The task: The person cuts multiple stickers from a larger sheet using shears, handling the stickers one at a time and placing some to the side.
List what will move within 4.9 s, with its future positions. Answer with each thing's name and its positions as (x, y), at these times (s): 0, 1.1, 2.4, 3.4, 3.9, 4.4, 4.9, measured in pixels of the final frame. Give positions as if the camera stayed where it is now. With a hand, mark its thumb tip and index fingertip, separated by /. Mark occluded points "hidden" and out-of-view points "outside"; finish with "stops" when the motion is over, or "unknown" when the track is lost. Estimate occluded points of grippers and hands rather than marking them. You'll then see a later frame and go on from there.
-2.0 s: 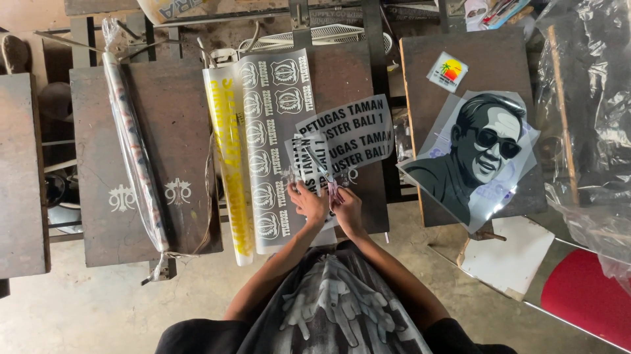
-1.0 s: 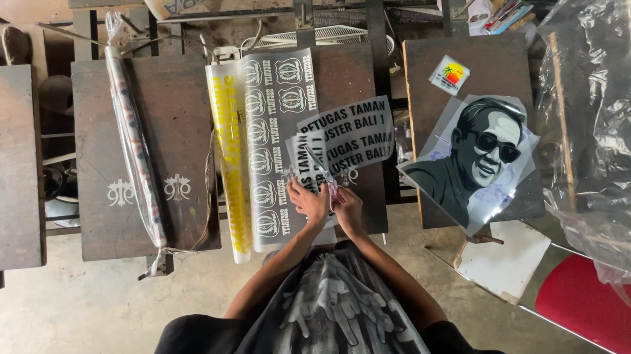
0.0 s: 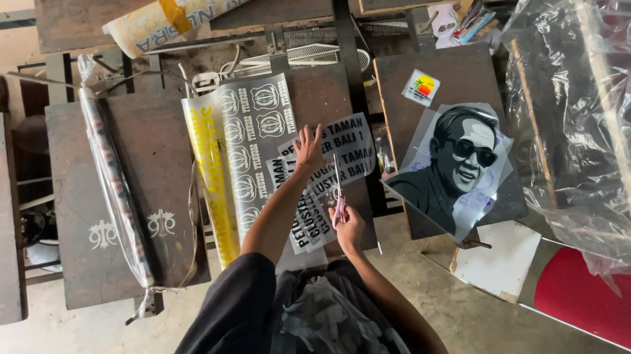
pink-handled scissors: (339, 195) (362, 140) (333, 229) (331, 238) (316, 252) stops
clear sticker with black text: (327, 138) (339, 150) (276, 198) (263, 193) stops
left hand: (327, 165)/(319, 126) (338, 159)/(309, 112) (280, 210)/(268, 208) (290, 228)/(281, 216) stops
right hand: (331, 209)/(341, 208) (358, 144)/(370, 142) (314, 238)/(326, 243) (315, 252)/(331, 259) (308, 261)/(323, 277) (303, 259)/(320, 272) (306, 265)/(323, 276)

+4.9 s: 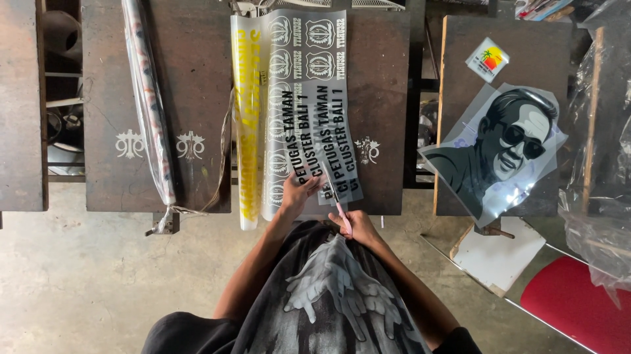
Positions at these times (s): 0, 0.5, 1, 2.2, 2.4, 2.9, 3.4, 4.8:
pink-handled scissors: (339, 206) (339, 205) (339, 204) (339, 200) (338, 202) (336, 199) (334, 198) (335, 183)
clear sticker with black text: (298, 140) (305, 142) (310, 144) (311, 148) (310, 148) (311, 156) (313, 161) (313, 164)
left hand: (317, 178)/(309, 167) (320, 183)/(313, 171) (326, 186)/(318, 175) (321, 161)/(309, 158) (320, 162)/(309, 159) (322, 167)/(310, 163) (327, 172)/(314, 167) (322, 175)/(311, 170)
right hand: (328, 216)/(343, 230) (327, 210)/(341, 224) (323, 204)/(336, 220) (323, 200)/(337, 216) (321, 201)/(335, 217) (322, 199)/(331, 211) (329, 198)/(333, 205) (329, 189)/(338, 197)

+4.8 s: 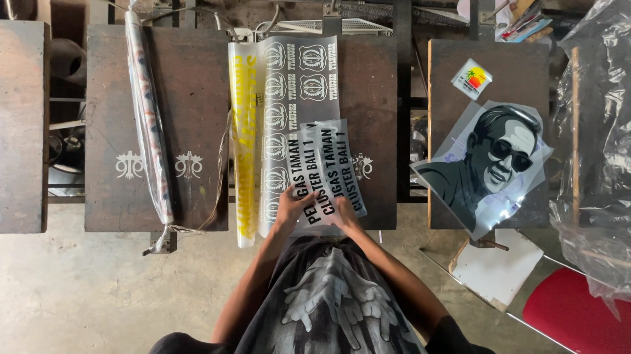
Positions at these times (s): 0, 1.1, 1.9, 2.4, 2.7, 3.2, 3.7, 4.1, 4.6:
pink-handled scissors: (330, 200) (330, 190) (328, 183) (328, 178) (325, 175) (324, 164) (374, 152) (375, 160) (350, 180)
clear sticker with black text: (309, 181) (311, 184) (311, 188) (311, 187) (311, 188) (308, 185) (331, 185) (334, 176) (331, 170)
clear sticker with black text: (326, 211) (326, 211) (326, 211) (326, 211) (326, 211) (326, 211) (326, 211) (326, 211) (315, 154)
clear sticker with black text: (344, 169) (349, 170) (352, 172) (354, 173) (352, 172) (349, 167) (359, 191) (354, 191) (342, 159)
left hand: (318, 192)/(307, 187) (324, 200)/(307, 185) (317, 205)/(303, 190) (317, 205)/(304, 190) (321, 206)/(305, 188) (322, 205)/(301, 172) (341, 195)/(313, 147) (347, 189)/(326, 169) (346, 190)/(330, 173)
right hand: (325, 206)/(333, 213) (318, 197)/(340, 204) (323, 192)/(333, 201) (323, 189)/(332, 198) (321, 183)/(328, 194) (320, 175)/(324, 188) (367, 173)/(380, 166) (363, 175)/(374, 176) (339, 187)/(358, 186)

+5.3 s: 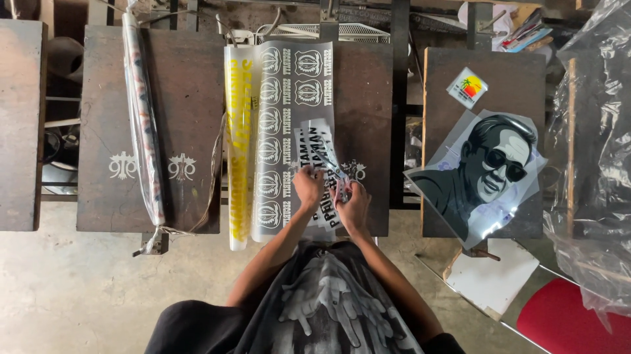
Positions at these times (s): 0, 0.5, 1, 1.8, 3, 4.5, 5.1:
pink-handled scissors: (338, 179) (328, 176) (335, 173) (335, 174) (392, 123) (381, 130) (346, 190)
large rolled sheet with white and yellow prints: (274, 141) (274, 141) (274, 141) (274, 141) (274, 141) (280, 138) (285, 130)
clear sticker with black text: (320, 172) (316, 166) (316, 167) (325, 166) (367, 138) stops
left hand: (321, 172)/(316, 175) (320, 174)/(296, 161) (318, 182)/(300, 165) (328, 174)/(312, 167) (303, 182)/(303, 174) (269, 220)/(269, 226) (289, 208)/(289, 216)
right hand: (329, 191)/(345, 190) (325, 195)/(334, 189) (327, 192)/(339, 184) (329, 191)/(340, 186) (371, 137)/(381, 138) (376, 150)/(386, 148) (330, 203)/(351, 199)

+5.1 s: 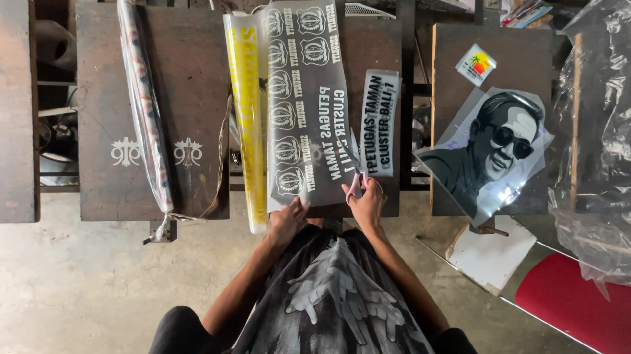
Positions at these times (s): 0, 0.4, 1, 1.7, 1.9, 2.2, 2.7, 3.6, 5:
pink-handled scissors: (357, 173) (362, 176) (368, 245) (338, 217) (337, 216) (337, 216) (338, 218) (339, 210) (333, 200)
left hand: (300, 193)/(299, 201) (310, 195)/(312, 195) (315, 192)/(316, 191) (314, 190)/(314, 190) (313, 190)/(313, 192) (313, 191)/(313, 193) (321, 188)/(320, 190) (329, 199)/(327, 199) (335, 198)/(330, 204)
right hand: (342, 187)/(362, 182) (346, 188)/(358, 187) (364, 250)/(374, 274) (327, 225)/(340, 242) (326, 223)/(339, 241) (328, 222)/(340, 243) (328, 228)/(342, 246) (328, 219)/(341, 234) (323, 206)/(329, 215)

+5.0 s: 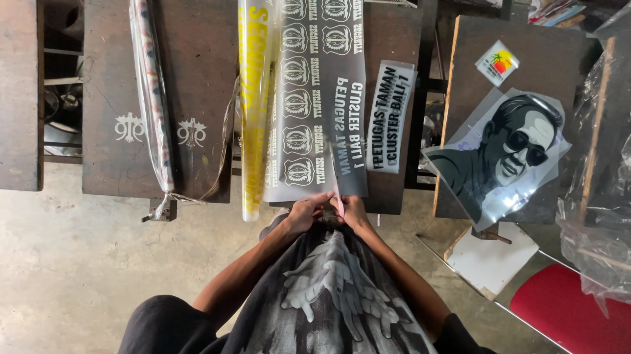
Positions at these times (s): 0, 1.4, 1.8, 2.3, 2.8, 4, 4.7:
pink-handled scissors: (337, 195) (337, 178) (336, 175) (336, 170) (336, 159) (336, 145) (335, 137)
left hand: (340, 193)/(335, 198) (322, 191)/(320, 202) (322, 191)/(319, 202) (323, 193)/(321, 204) (322, 195)/(320, 207) stops
right hand: (327, 199)/(332, 209) (330, 184)/(335, 196) (330, 180)/(334, 192) (330, 177)/(333, 188) (329, 168)/(333, 178) (328, 151)/(333, 164) (326, 144)/(331, 156)

